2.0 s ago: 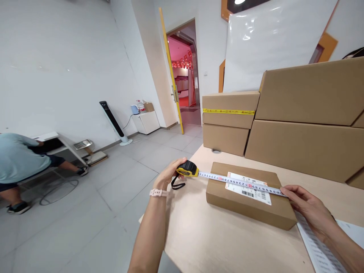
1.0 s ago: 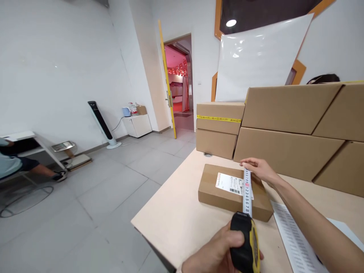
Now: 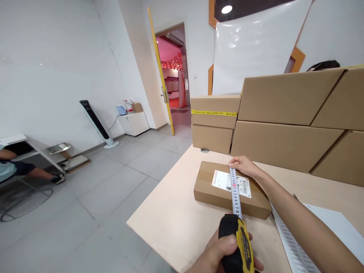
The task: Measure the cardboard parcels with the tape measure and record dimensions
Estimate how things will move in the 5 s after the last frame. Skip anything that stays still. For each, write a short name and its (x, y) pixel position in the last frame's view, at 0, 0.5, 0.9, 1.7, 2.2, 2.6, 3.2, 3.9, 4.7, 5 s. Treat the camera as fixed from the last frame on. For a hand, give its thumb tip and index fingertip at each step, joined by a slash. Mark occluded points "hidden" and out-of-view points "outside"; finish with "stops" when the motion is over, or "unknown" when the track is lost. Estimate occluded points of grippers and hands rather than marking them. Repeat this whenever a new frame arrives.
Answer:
yellow and black tape measure: (236, 244) (245, 246) (246, 247) (245, 248) (185, 224) (184, 208) (180, 187) (192, 218) (190, 221) (192, 222)
flat cardboard parcel with white label: (231, 188) (231, 188) (231, 188) (231, 188) (231, 188) (233, 189) (230, 172) (229, 176) stops
left hand: (232, 238)/(241, 226) (244, 244)/(240, 211) (247, 244)/(244, 214) (245, 249)/(244, 215) (181, 227)/(183, 196) (179, 201)/(189, 192) (174, 181)/(186, 168) (186, 191)/(210, 200) (186, 193)/(211, 204) (185, 194)/(212, 205)
right hand: (226, 166)/(230, 167) (225, 166)/(231, 167) (226, 166)/(231, 167) (225, 166)/(231, 168) (274, 173)/(268, 171) (271, 210)/(270, 189) (253, 173)/(258, 159) (256, 146)/(241, 154) (234, 146)/(227, 157) (233, 145)/(227, 156)

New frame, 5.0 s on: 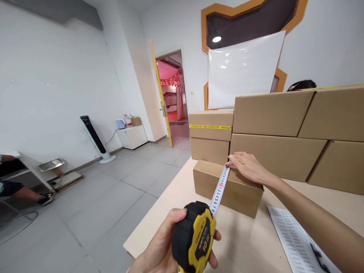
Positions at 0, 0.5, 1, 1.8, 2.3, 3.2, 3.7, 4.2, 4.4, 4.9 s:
yellow and black tape measure: (193, 237) (198, 240) (199, 240) (198, 242) (201, 254) (211, 254) (205, 243) stops
black and clear pen: (316, 253) (316, 253) (316, 253) (316, 253) (316, 253) (316, 253) (316, 253) (316, 253) (316, 253) (306, 226)
left hand: (186, 207)/(212, 217) (191, 213)/(219, 225) (192, 214)/(219, 224) (189, 216)/(217, 224) outside/(214, 222) outside/(228, 232) (191, 163)/(197, 162) (190, 188)/(199, 193) (199, 200)/(198, 193) outside
right hand: (230, 157)/(225, 167) (228, 159)/(224, 168) (229, 158)/(224, 168) (228, 157)/(224, 168) (257, 166)/(252, 160) (265, 212)/(267, 195) (261, 181)/(258, 170) unknown

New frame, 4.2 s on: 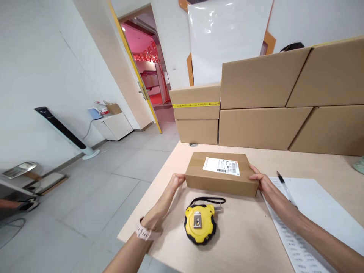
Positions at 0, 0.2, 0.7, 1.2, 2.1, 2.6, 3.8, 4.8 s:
black and clear pen: (287, 190) (287, 190) (292, 191) (323, 174) (318, 175) (317, 175) (316, 175) (320, 175)
left hand: (178, 174)/(189, 176) (189, 184)/(189, 176) outside/(337, 261) (322, 237)/(298, 200) (319, 237)/(294, 198) stops

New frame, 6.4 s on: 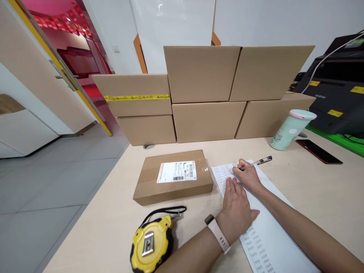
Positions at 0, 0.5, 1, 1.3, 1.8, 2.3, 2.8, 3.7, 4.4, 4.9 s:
yellow and black tape measure: (151, 244) (151, 244) (151, 244) (151, 244) (151, 244) (151, 244) (151, 244) (153, 248) (132, 204) (100, 180)
black and clear pen: (254, 164) (255, 163) (254, 163) (254, 163) (254, 163) (243, 183) (238, 202) stops
left hand: (259, 210)/(241, 183) (258, 210)/(241, 183) (259, 210)/(241, 183) (258, 210)/(240, 183) (258, 210)/(241, 183) (258, 211)/(242, 185) (176, 169)/(189, 203) outside/(153, 228) (100, 213)/(143, 188) (85, 171)/(103, 173)
right hand: (235, 168)/(241, 171) (235, 168)/(242, 170) (235, 168)/(242, 170) (235, 168)/(242, 170) (235, 168)/(242, 171) (243, 167)/(233, 164) (242, 165)/(235, 159) (185, 234)/(169, 225) (163, 204)/(166, 204) (213, 163)/(212, 159)

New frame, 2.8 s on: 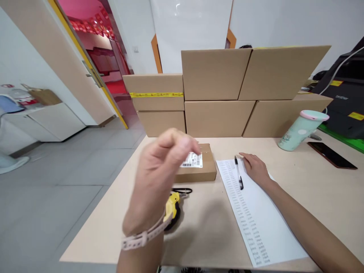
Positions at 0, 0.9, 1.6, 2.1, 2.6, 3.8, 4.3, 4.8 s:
yellow and black tape measure: (172, 210) (165, 211) (153, 174) (127, 158) (129, 157) (129, 162) stops
left hand: (190, 138)/(196, 157) (169, 231)/(165, 197) (135, 173)/(159, 165) (118, 149)/(129, 153) (123, 149)/(131, 151) (120, 156)/(128, 156) stops
right hand: (245, 159)/(239, 154) (189, 206)/(177, 198) (176, 175)/(177, 177) (217, 153)/(217, 151) (211, 158)/(210, 156) (212, 161)/(214, 161) stops

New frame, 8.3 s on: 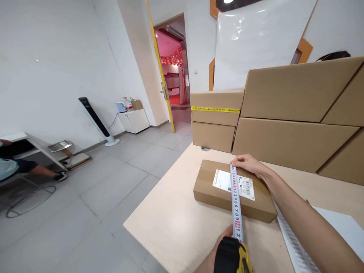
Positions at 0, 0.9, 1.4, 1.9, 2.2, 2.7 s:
yellow and black tape measure: (232, 256) (232, 259) (232, 259) (223, 261) (175, 222) (177, 201)
left hand: (232, 244)/(245, 236) (233, 232)/(249, 248) (240, 233)/(253, 237) (220, 265)/(234, 253) (183, 258)/(180, 192) (175, 210)/(182, 180)
right hand: (231, 165)/(231, 166) (230, 165)/(232, 166) (230, 165)/(232, 166) (232, 159)/(232, 162) (279, 179)/(272, 175) (278, 226)/(270, 207)

